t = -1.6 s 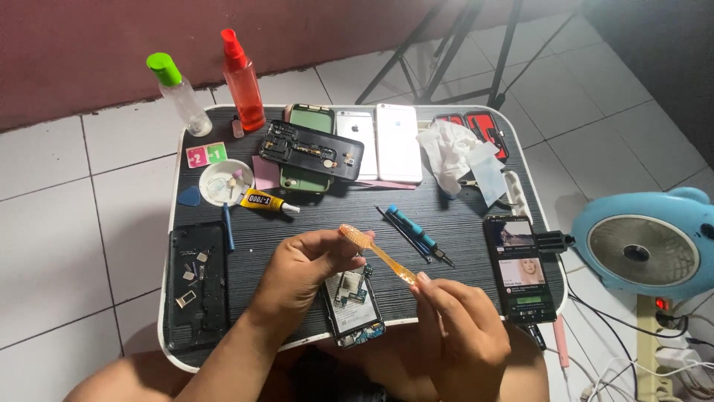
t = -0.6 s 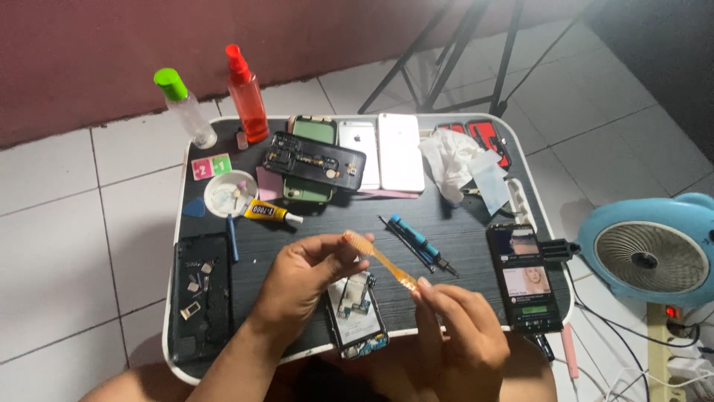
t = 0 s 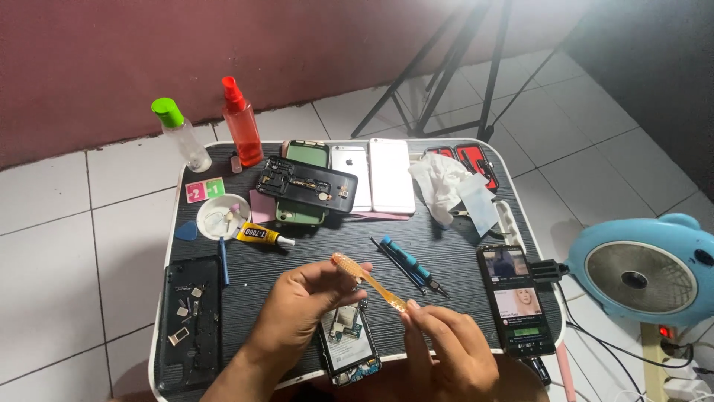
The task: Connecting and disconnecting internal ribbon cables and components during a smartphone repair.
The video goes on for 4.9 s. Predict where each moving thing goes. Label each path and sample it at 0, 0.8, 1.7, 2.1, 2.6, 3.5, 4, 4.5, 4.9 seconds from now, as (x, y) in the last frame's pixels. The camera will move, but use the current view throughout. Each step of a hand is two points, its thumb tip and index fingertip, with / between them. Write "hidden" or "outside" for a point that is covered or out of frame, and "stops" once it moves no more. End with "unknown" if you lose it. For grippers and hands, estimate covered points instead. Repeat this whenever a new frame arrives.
orange toothbrush: (386, 295) (442, 265) (437, 287) stops
crumpled white tissue: (438, 184) (438, 184) (438, 184) (427, 194) (360, 312) (346, 310) (344, 311) (440, 227) (426, 171)
tiny black camera module: hidden (362, 286) (354, 266) (352, 264) (352, 261) hidden hidden (343, 257) (344, 257)
left hand: (348, 284)/(360, 275) (355, 285)/(368, 282) (341, 274)/(349, 270) (341, 273)/(349, 270) (344, 274)/(349, 270) (341, 273)/(349, 273) (341, 271)/(349, 271) (333, 268)/(342, 265) (336, 268)/(342, 266)
right hand: (405, 323)/(412, 309) (456, 299)/(456, 283) (444, 229)/(457, 227) (448, 214)/(457, 219) (380, 299)/(384, 275) (367, 287)/(360, 265) (364, 283)/(357, 264) (473, 191)/(483, 178) (447, 210)/(439, 193)

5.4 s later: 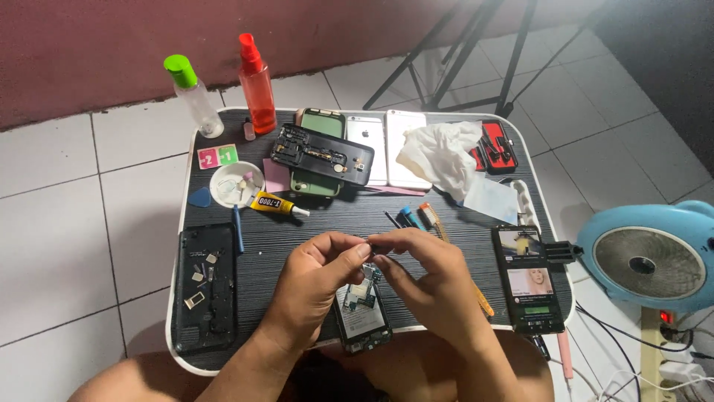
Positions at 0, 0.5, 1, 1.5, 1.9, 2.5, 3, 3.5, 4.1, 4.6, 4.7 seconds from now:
phone motherboard: (360, 290) (360, 290) (360, 290) (359, 280) (358, 282) (359, 261) (359, 252) (360, 252) (343, 261) stops
tiny black camera module: (370, 246) (376, 253) (381, 258) (379, 283) (379, 280) (378, 261) (374, 262) stops
left hand: (361, 253)/(368, 251) (368, 259)/(372, 256) (370, 262)/(373, 256) (368, 301)/(342, 270) (362, 301)/(350, 255) (353, 258)/(351, 246) (357, 263)/(356, 233) (357, 264)/(357, 231) (354, 255)/(353, 244) stops
right hand: (380, 266)/(374, 243) (386, 270)/(381, 250) (394, 273)/(387, 257) (388, 295)/(386, 283) (387, 291)/(388, 281) (382, 271)/(382, 259) (379, 273)/(378, 261) stops

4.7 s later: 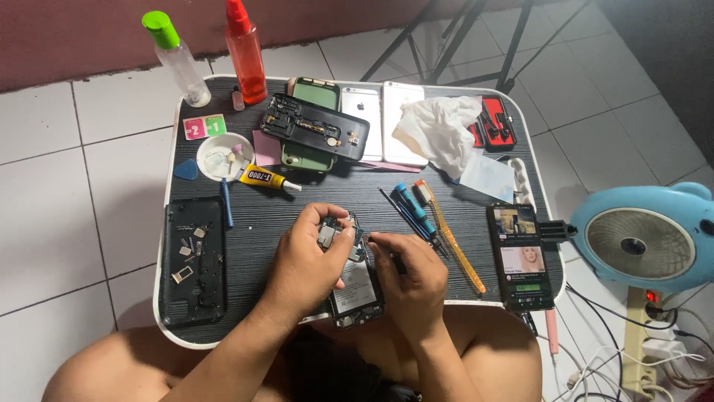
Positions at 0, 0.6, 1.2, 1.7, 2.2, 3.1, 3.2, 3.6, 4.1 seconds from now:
left hand: (349, 237)/(345, 220) (354, 239)/(351, 220) (353, 240)/(351, 222) (354, 240)/(351, 221) (357, 240)/(351, 223) (364, 239)/(353, 211) (361, 238)/(358, 214) stops

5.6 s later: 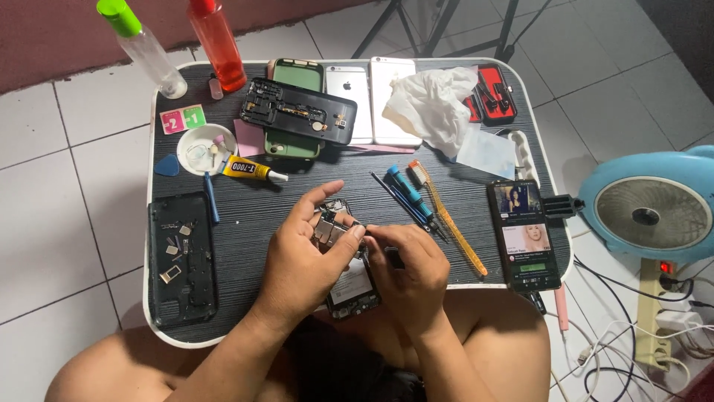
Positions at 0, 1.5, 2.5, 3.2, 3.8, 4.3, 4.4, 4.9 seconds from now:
left hand: (356, 238)/(342, 185) (344, 234)/(337, 184) (352, 242)/(338, 187) (351, 248)/(337, 181) (354, 245)/(338, 182) (349, 242)/(336, 183) (344, 245)/(332, 182) (348, 252)/(331, 179)

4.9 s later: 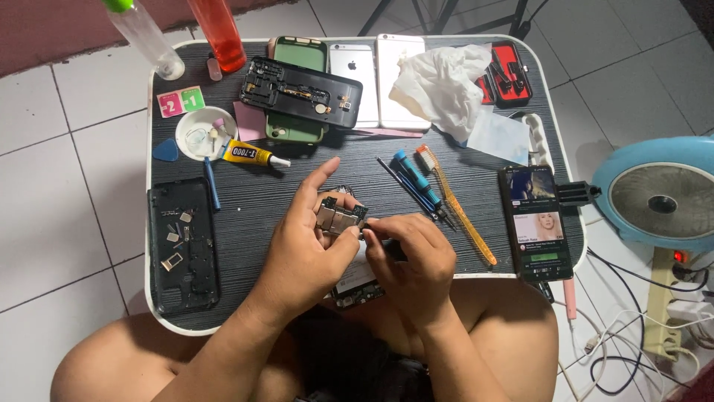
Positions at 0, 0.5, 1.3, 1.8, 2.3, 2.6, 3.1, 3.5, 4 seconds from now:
phone motherboard: (338, 219) (338, 219) (305, 199) (259, 177) (293, 190) (329, 205) (338, 214) stops
tiny black camera module: (365, 226) (364, 225) (384, 218) (390, 213) (390, 213) (365, 211) (371, 224) stops
left hand: (350, 239)/(332, 162) (352, 232)/(334, 163) (322, 211)/(302, 146) (281, 188)/(253, 124) (309, 201)/(282, 141) (335, 217)/(306, 155) (355, 233)/(325, 164) (357, 238)/(335, 168) (354, 238)/(338, 170)
right hand: (367, 228)/(367, 221) (365, 229)/(366, 221) (391, 223)/(386, 215) (398, 220)/(396, 210) (393, 219)/(389, 208) (389, 222)/(381, 210) (383, 230)/(375, 221) (384, 230)/(376, 222) (380, 230)/(371, 226)

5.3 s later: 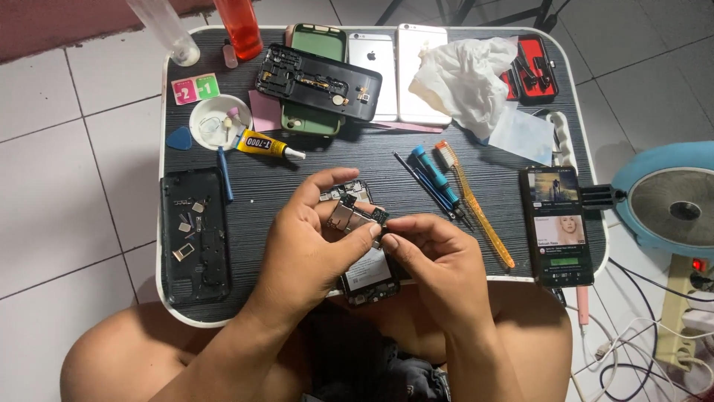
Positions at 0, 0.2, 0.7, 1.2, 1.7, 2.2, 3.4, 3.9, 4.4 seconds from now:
phone motherboard: (356, 219) (358, 219) (360, 218) (363, 225) (366, 227) (370, 226) (380, 238) (379, 226) (368, 222)
tiny black camera module: (384, 229) (386, 227) (390, 226) (394, 231) (398, 237) hidden hidden hidden (411, 223)
left hand: (370, 235)/(355, 174) (372, 235)/(359, 174) (372, 236)/(359, 172) (375, 242)/(379, 184) (383, 247)/(378, 184) (375, 232)/(384, 194) (389, 249)/(400, 223) (386, 244)/(392, 212) (377, 235)/(374, 187)
right hand: (391, 245)/(390, 226) (392, 244)/(391, 227) (397, 242)/(397, 226) (404, 247)/(410, 234) (396, 261)/(413, 232) (404, 245)/(400, 220) (401, 241)/(408, 230) (407, 248)/(411, 232) (414, 239)/(423, 222)

